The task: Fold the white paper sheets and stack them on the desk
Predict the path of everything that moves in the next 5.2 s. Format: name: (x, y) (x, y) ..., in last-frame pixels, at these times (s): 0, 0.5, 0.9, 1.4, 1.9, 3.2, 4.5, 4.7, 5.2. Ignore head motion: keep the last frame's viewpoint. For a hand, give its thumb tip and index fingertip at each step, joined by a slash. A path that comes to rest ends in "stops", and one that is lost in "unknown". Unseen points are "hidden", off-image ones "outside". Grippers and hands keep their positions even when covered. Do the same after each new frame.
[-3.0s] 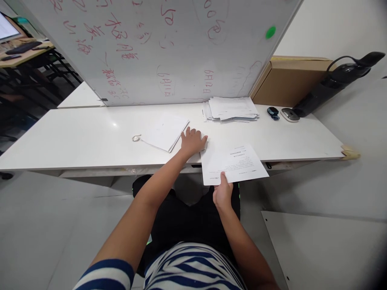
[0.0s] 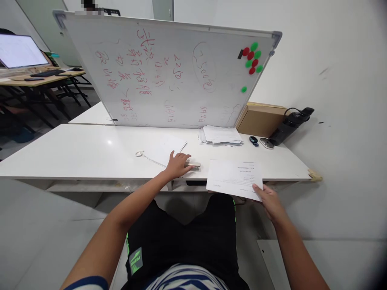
white printed paper sheets: (235, 178) (233, 141) (227, 131) (222, 134) stops
white paper sheets with handwritten form: (164, 151) (164, 151) (164, 151) (164, 151) (164, 151) (168, 156) (224, 196) (221, 200) (207, 193)
left hand: (193, 165)/(191, 157) (194, 162)/(193, 160) (195, 163)/(193, 161) (194, 162)/(193, 157) (191, 161)/(189, 151) (154, 159)/(155, 164) (163, 160)/(165, 159) (159, 159)/(161, 157) (190, 212)/(198, 209)
right hand: (252, 184)/(249, 181) (247, 144)/(246, 141) (233, 130)/(234, 127) (208, 150)/(208, 144) (197, 163)/(194, 157) (196, 185)/(191, 177) (219, 209)/(220, 203) (216, 208)/(215, 205) (212, 200)/(205, 195)

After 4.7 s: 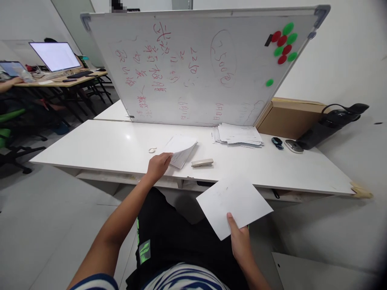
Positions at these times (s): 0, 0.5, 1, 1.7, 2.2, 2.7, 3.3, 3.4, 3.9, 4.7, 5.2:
white paper sheets with handwritten form: (234, 206) (219, 197) (217, 201) (222, 205) (221, 203) (222, 205) (222, 201) (223, 201) (221, 201) (218, 152) (216, 152)
left hand: (171, 157)/(173, 155) (199, 215)/(208, 213) (200, 219)/(207, 217) (179, 161)/(177, 154) (179, 160)/(177, 155) (172, 147)/(172, 149) (208, 221)/(212, 216) (208, 220)/(210, 215) (210, 224)/(211, 212) (209, 155)/(208, 152) (203, 156)/(203, 155)
right hand: (228, 214)/(227, 210) (224, 205)/(216, 198) (224, 206)/(215, 200) (223, 210)/(219, 206) (221, 210)/(219, 204) (223, 210)/(220, 207) (232, 209)/(224, 199) (237, 209)/(227, 198) (223, 208)/(222, 202) (222, 163)/(220, 154) (210, 163)/(210, 153)

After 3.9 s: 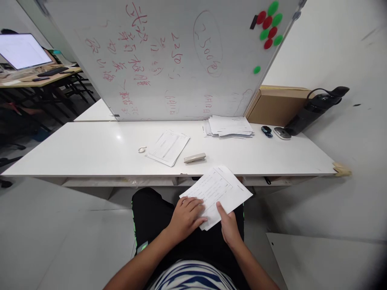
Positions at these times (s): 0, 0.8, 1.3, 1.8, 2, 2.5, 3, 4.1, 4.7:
white paper sheets with handwritten form: (216, 195) (209, 147) (206, 148) (202, 152) (204, 152) (209, 153) (202, 158) (233, 182) (237, 168)
left hand: (206, 219)/(206, 207) (199, 151)/(198, 147) (193, 153)/(194, 151) (194, 156)/(196, 155) (196, 159)/(197, 158) (195, 159)/(197, 159) (193, 163)/(195, 164) (209, 153)/(209, 154) (203, 144)/(198, 143)
right hand: (217, 202)/(217, 196) (213, 158)/(211, 148) (201, 159)/(201, 149) (202, 162)/(202, 156) (202, 163)/(203, 158) (203, 162)/(203, 157) (201, 167)/(201, 161) (239, 196)/(238, 198) (236, 181)/(234, 182)

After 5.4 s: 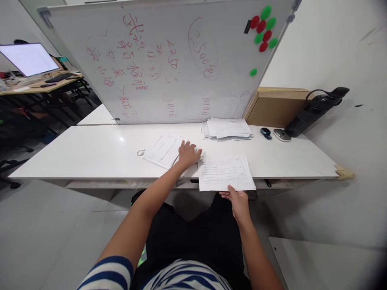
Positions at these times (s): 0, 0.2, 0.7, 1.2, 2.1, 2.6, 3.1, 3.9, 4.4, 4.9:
white paper sheets with handwritten form: (226, 172) (227, 175) (224, 174) (223, 173) (227, 174) (254, 142) (233, 119) (233, 122) (230, 125) hidden
right hand: (226, 185)/(224, 187) (228, 186)/(226, 188) (226, 185)/(224, 188) (224, 184)/(222, 188) (228, 186)/(226, 188) (252, 152)/(250, 156) (235, 126)/(236, 128) (235, 128)/(236, 132) (238, 126)/(236, 131) unknown

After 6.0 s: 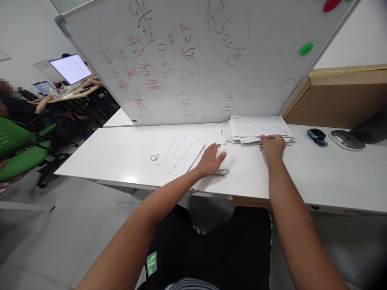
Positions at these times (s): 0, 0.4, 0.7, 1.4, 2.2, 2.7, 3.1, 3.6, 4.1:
white paper sheets with printed table: (181, 155) (181, 155) (181, 155) (181, 155) (183, 155) (178, 146) (219, 205) (247, 213) (236, 208)
left hand: (225, 152)/(222, 145) (224, 152)/(222, 147) (212, 145)/(218, 149) (181, 176)/(175, 165) (176, 173)/(178, 171) (167, 181)/(170, 173) (208, 229)/(212, 226) (183, 179)/(181, 168) (180, 173)/(182, 168)
right hand: (262, 136)/(265, 138) (239, 155)/(240, 154) (235, 166)/(234, 158) (236, 165)/(236, 159) (233, 188)/(231, 179) (230, 193)/(230, 182) (231, 221)/(229, 207) (249, 232)/(251, 218) (238, 226)/(238, 213)

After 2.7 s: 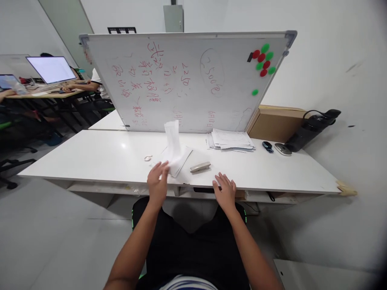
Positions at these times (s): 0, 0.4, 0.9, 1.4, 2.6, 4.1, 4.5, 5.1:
white paper sheets with printed table: (173, 147) (205, 196) (227, 204) (219, 200) (213, 203) (216, 168) (214, 172) (213, 195)
left hand: (168, 170)/(169, 164) (200, 208)/(203, 205) (177, 173)/(175, 164) (174, 170)/(175, 166) (199, 219)/(205, 214) (200, 172)/(200, 169) (199, 180)/(200, 178) (201, 206)/(202, 207)
right hand: (215, 182)/(214, 175) (216, 201)/(214, 195) (229, 210)/(230, 205) (222, 206)/(221, 200) (225, 211)/(218, 203) (214, 175)/(215, 171) (217, 183)/(219, 177) (214, 216)/(210, 214)

